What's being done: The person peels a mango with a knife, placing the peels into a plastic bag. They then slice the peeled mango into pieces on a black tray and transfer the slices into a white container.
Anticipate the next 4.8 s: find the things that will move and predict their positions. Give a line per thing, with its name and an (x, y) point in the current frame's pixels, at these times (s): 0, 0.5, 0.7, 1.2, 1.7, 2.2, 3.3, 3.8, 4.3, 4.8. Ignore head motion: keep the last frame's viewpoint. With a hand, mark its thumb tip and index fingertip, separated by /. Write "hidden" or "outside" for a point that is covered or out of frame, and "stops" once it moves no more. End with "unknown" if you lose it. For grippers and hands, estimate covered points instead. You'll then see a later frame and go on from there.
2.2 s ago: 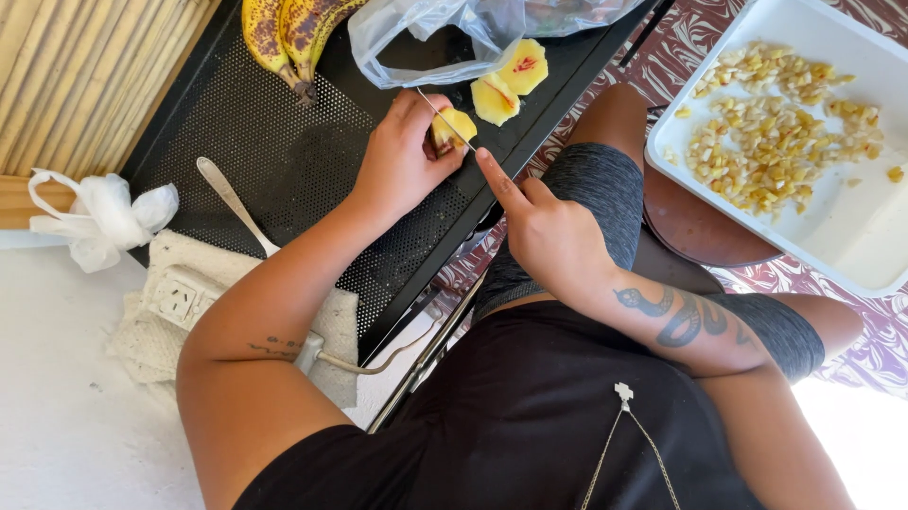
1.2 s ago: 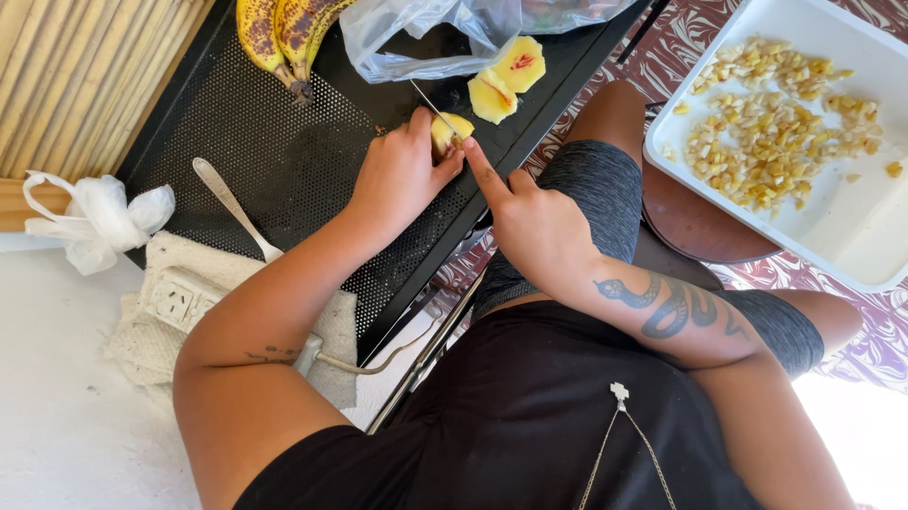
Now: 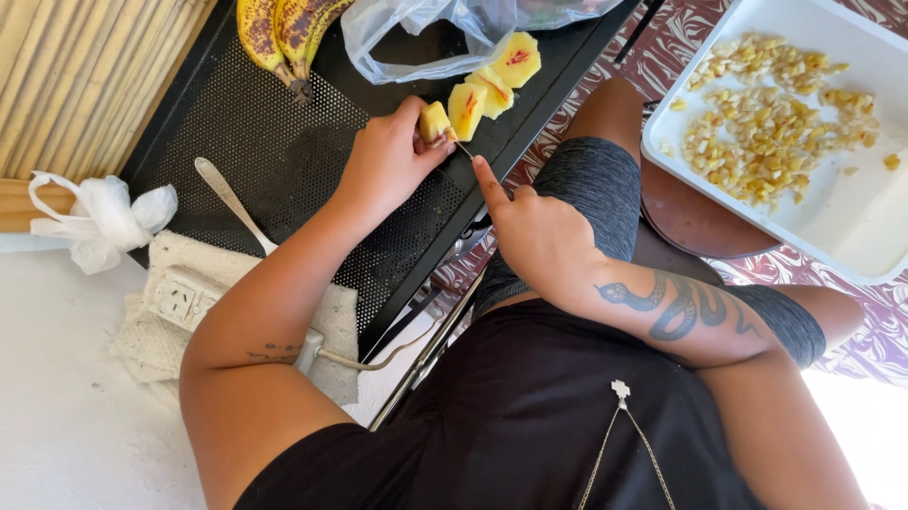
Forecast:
small kitchen knife: (464, 149) (467, 148) (462, 146) (468, 151) (479, 157) (475, 157) (484, 138) (472, 127) (450, 133) (439, 120)
peeled yellow fruit with pit: (434, 123) (439, 126) (432, 133) (426, 128) (432, 138) (443, 158) (434, 120) (434, 117) (432, 127) (433, 129)
left hand: (451, 149)/(428, 128) (443, 146)/(435, 104) (445, 149)/(445, 103) (441, 130)/(434, 99) (453, 155)/(436, 123) (453, 187)/(430, 119) (444, 134)/(430, 108) (441, 135)/(425, 115) (451, 138)/(427, 134) (449, 139)/(424, 142)
right hand: (500, 211)/(479, 166) (526, 209)/(484, 166) (529, 212)/(486, 166) (538, 218)/(496, 174) (541, 221)/(505, 181) (536, 222)/(497, 178) (536, 207)/(504, 158) (534, 204)/(494, 152) (529, 209)/(472, 159) (506, 192)/(460, 143)

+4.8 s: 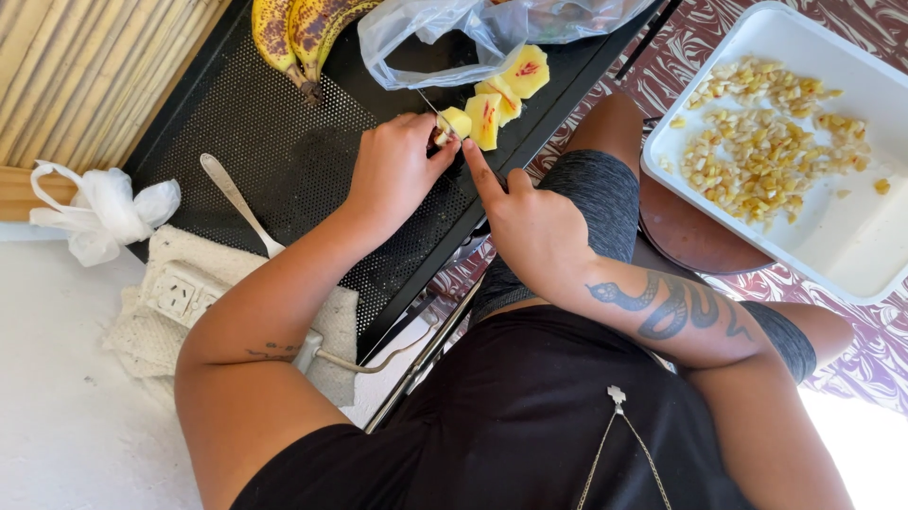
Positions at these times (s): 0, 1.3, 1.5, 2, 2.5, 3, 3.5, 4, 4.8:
small kitchen knife: (448, 125) (458, 130) (453, 125) (457, 142) (476, 141) (533, 136) (453, 99) (460, 140) (460, 141)
peeled yellow fruit with pit: (441, 133) (441, 121) (440, 120) (437, 116) (406, 103) (442, 121) (449, 130) (437, 141) (421, 128)
yellow fruit wedge with red streak: (455, 120) (456, 100) stops
left hand: (456, 144)/(431, 146) (450, 135)/(438, 127) (451, 134)/(441, 122) (448, 128)/(438, 111) (418, 125)/(402, 102) (436, 116)/(445, 114) (448, 125)/(453, 115) (441, 155)/(417, 158) (426, 141)/(407, 142)
right hand: (511, 198)/(469, 148) (504, 201)/(478, 142) (499, 205)/(471, 142) (501, 216)/(466, 153) (535, 221)/(495, 157) (569, 208)/(551, 148) (493, 176)/(481, 125) (518, 223)/(480, 168) (506, 211)/(481, 165)

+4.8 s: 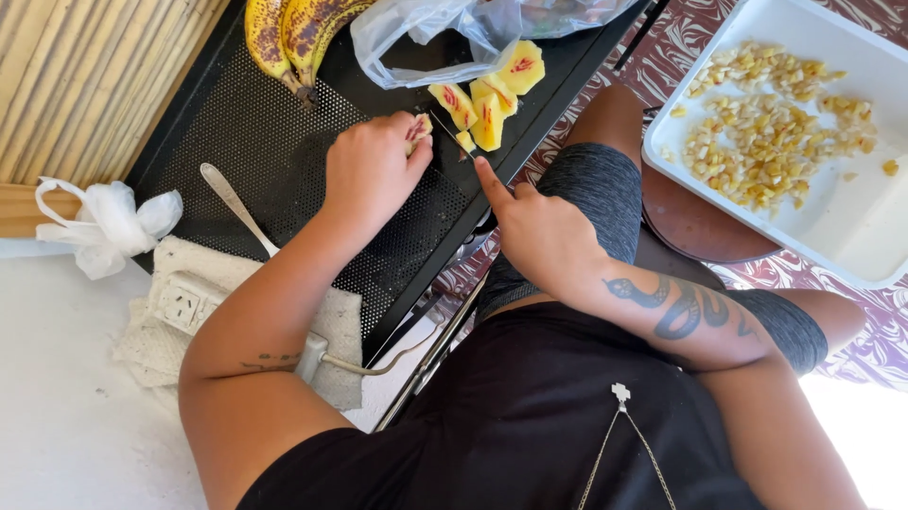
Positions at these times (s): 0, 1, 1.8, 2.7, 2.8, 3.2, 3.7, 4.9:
small kitchen knife: (458, 142) (817, 226) (830, 246) (889, 99) (874, 90) (860, 85) outside outside
small yellow fruit chunk: (465, 142) (465, 142) (484, 138) (859, 110) (848, 111) (845, 107) (850, 87) (860, 88)
left hand: (425, 143)/(405, 146) outside (493, 158)/(497, 126) (853, 114)/(858, 96) (855, 111)/(860, 94) (866, 108)/(866, 97) (853, 92)/(851, 78) (862, 86)/(864, 72)
right hand: (507, 211)/(480, 165) (811, 299)/(837, 241) (821, 305)/(845, 255) (854, 136)/(820, 167) (834, 120)/(806, 161) (833, 107)/(797, 152) outside/(849, 142) (872, 97)/(840, 134)

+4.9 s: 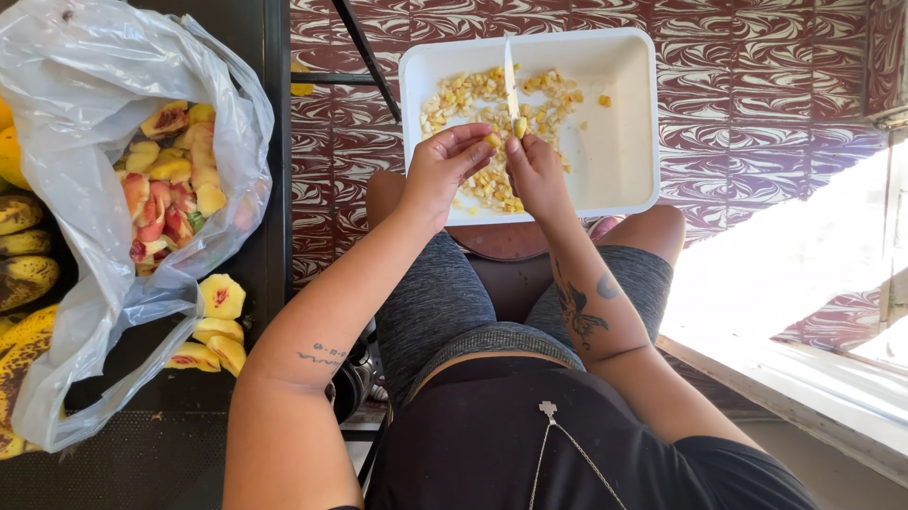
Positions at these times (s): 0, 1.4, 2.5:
small kitchen knife: (512, 96) (521, 117) (536, 155)
left hand: (489, 143)/(488, 127) (484, 162)/(498, 131) (171, 390)/(178, 369)
right hand: (510, 136)/(516, 167) (542, 120)/(527, 175) (538, 173)/(539, 200)

